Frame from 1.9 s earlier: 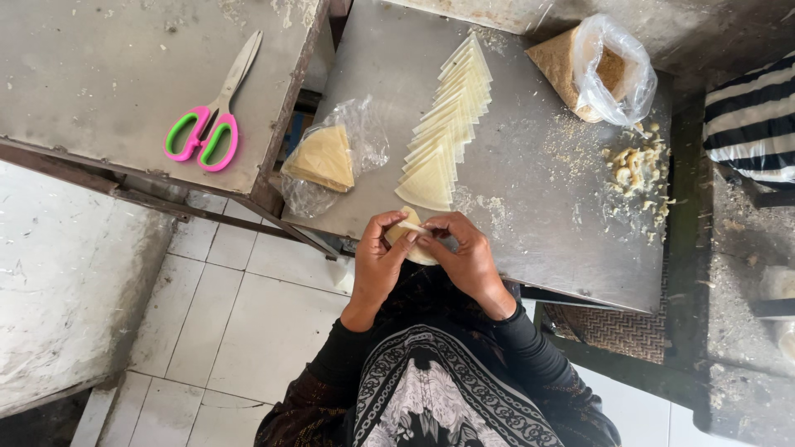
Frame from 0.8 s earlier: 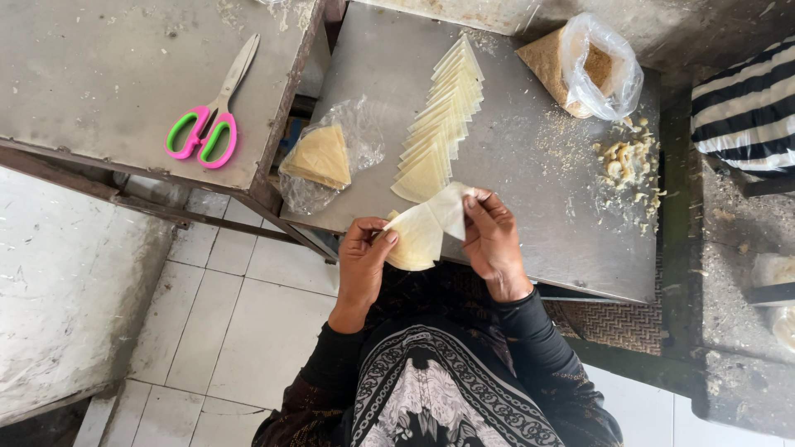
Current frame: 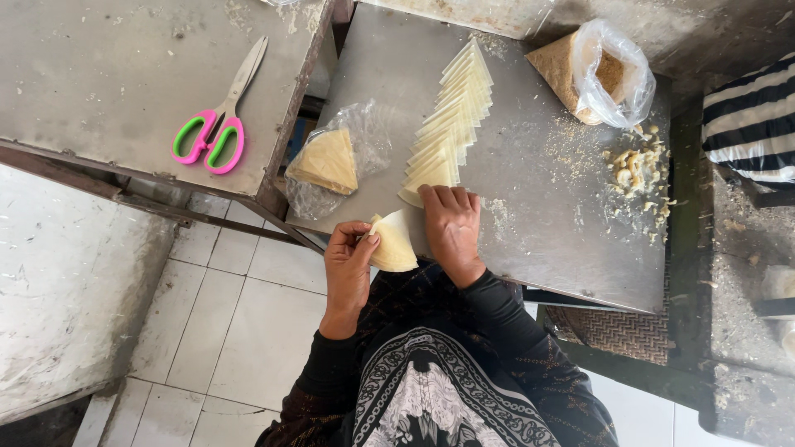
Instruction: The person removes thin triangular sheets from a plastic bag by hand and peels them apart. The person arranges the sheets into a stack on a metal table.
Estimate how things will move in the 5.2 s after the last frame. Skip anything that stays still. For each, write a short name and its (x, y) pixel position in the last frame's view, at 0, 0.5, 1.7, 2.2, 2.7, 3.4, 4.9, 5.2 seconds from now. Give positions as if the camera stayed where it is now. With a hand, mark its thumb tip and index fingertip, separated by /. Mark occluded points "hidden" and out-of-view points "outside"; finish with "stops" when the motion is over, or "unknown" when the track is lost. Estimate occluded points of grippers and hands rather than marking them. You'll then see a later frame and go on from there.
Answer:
bunch of thin triangular pastry sheets: (394, 245) (395, 245) (419, 252) (413, 248) (409, 248) (408, 248) (433, 248) (433, 249)
thin triangular pastry sheet: hidden hidden (437, 237) (432, 201) (430, 196) (428, 196) (430, 206) (430, 206)
thin triangular pastry sheet: hidden hidden hidden hidden hidden hidden (453, 244) (467, 234)
left hand: (374, 236)/(367, 229) (377, 237)/(370, 229) (409, 246)/(404, 230) (399, 243)/(394, 230) (394, 241)/(388, 230) (394, 241)/(388, 229) (437, 249)/(428, 234) (423, 248)/(413, 233)
right hand: (427, 203)/(422, 190) (420, 214)/(413, 198) (440, 233)/(435, 223) (449, 191)/(444, 182) (425, 222)/(419, 202) (419, 225)/(414, 204) (463, 246)/(459, 240) (485, 225)/(482, 215)

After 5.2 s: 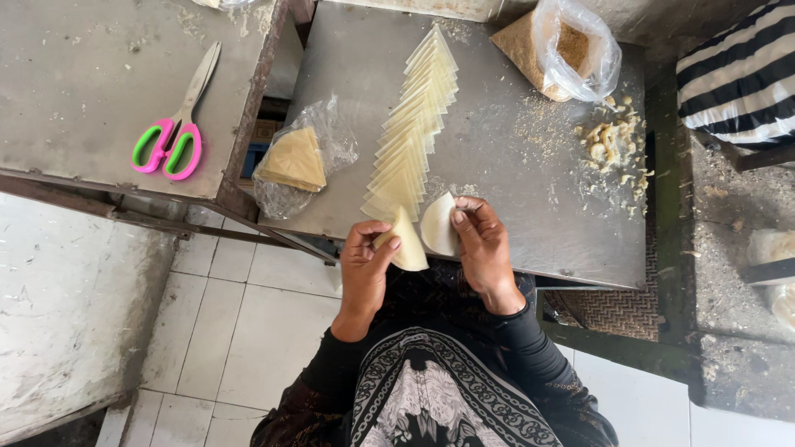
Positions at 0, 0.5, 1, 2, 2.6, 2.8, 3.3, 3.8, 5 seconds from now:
bunch of thin triangular pastry sheets: (406, 242) (374, 244) (385, 245) (374, 248) (367, 247) (368, 248) (368, 247) (376, 245) (390, 253)
thin triangular pastry sheet: (440, 225) (411, 216) (449, 205) (417, 178) (395, 203) (394, 203) (391, 204) (388, 212) (388, 212)
left hand: (396, 241)/(386, 227) (363, 241)/(353, 230) (372, 242)/(365, 233) (357, 245)/(350, 236) (350, 244)/(344, 236) (351, 244)/(344, 236) (351, 243)/(345, 234) (361, 243)/(356, 234) (395, 261)/(386, 241)
right hand: (458, 214)/(454, 204) (440, 201)/(438, 192) (457, 213)/(458, 202) (436, 180)/(436, 176) (395, 220)/(396, 211) (392, 221)/(392, 211) (390, 225)/(387, 214) (410, 227)/(406, 210) (414, 261)/(408, 245)

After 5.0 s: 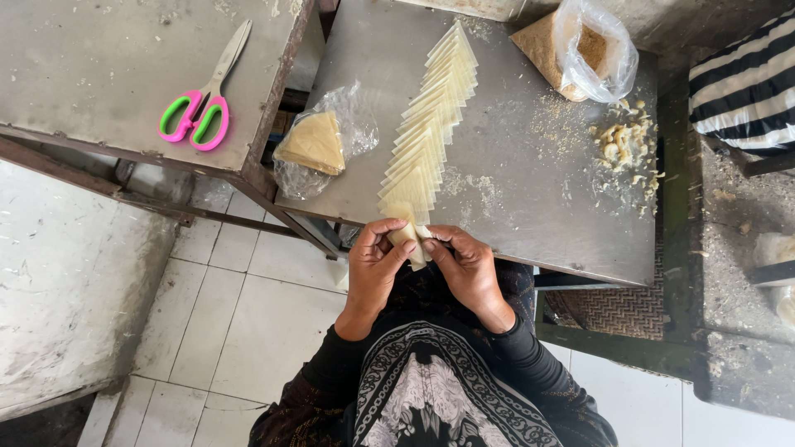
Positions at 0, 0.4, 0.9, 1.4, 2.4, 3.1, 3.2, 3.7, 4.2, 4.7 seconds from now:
bunch of thin triangular pastry sheets: (405, 237) (407, 246) (375, 238) (368, 238) (392, 243) (456, 238) (462, 228) (488, 214) (496, 200) (508, 200)
thin triangular pastry sheet: (424, 236) (429, 236) (406, 205) (406, 197) (404, 209) stops
left hand: (410, 245)/(403, 225) (403, 246)/(394, 232) (360, 237)/(351, 226) (351, 234)/(342, 225) (383, 241)/(374, 230) (454, 231)/(451, 216) (461, 231)/(459, 213) (482, 219)/(483, 202) (503, 210)/(498, 190) (508, 199)/(504, 182)
right hand: (428, 246)/(423, 230) (441, 229)/(434, 223) (427, 193)/(425, 187) (401, 224)/(395, 200) (416, 239)/(421, 214) (453, 255)/(469, 223) (464, 246)/(479, 218) (500, 232)/(506, 210) (511, 220)/(513, 206) (532, 201)/(528, 191)

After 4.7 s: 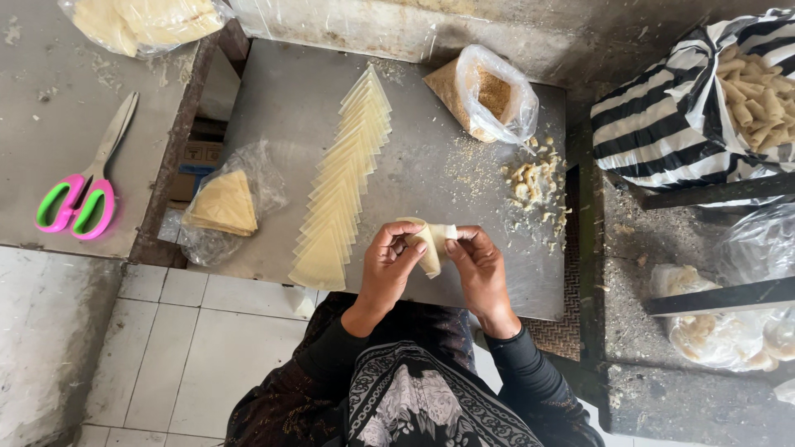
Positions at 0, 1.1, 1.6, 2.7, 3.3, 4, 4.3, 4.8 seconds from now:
bunch of thin triangular pastry sheets: (424, 247) (373, 249) (373, 257) (380, 251) (376, 252) (369, 250) (369, 252) (374, 247)
thin triangular pastry sheet: (443, 237) (443, 145) (418, 126) (412, 136) (412, 136) hidden hidden hidden
thin triangular pastry sheet: hidden hidden hidden (389, 238) (442, 124) (410, 135) stops
left hand: (423, 246)/(418, 230) (366, 245)/(359, 230) (366, 253)/(362, 239) (375, 251)/(372, 235) (367, 251)/(364, 237) (359, 249)/(355, 235) stops
right hand: (449, 245)/(446, 235) (453, 137)/(451, 133) (414, 147)/(411, 141) (398, 257)/(392, 238) (445, 132)/(445, 125) (421, 157)/(415, 144) (419, 159)/(413, 146) (404, 177)/(405, 160)

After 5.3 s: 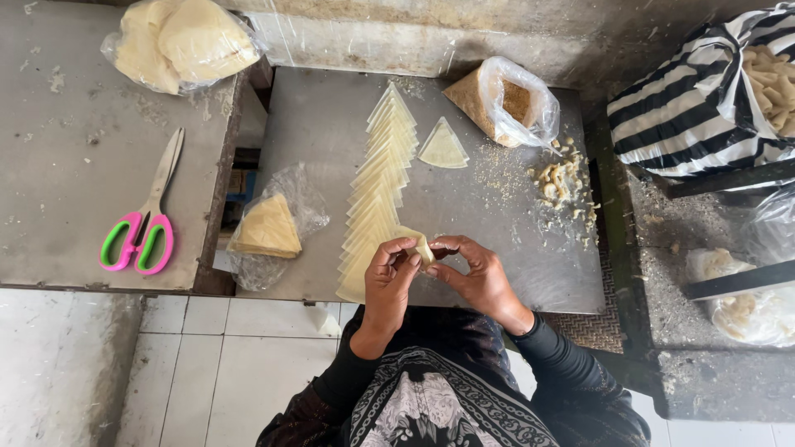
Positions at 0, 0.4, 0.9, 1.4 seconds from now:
left hand: (416, 259)/(413, 243) (417, 260)/(412, 246) (412, 261)/(406, 247) (392, 261)/(385, 250)
right hand: (431, 270)/(431, 243) (432, 266)/(431, 247) (421, 269)/(422, 248) (460, 190)/(455, 186)

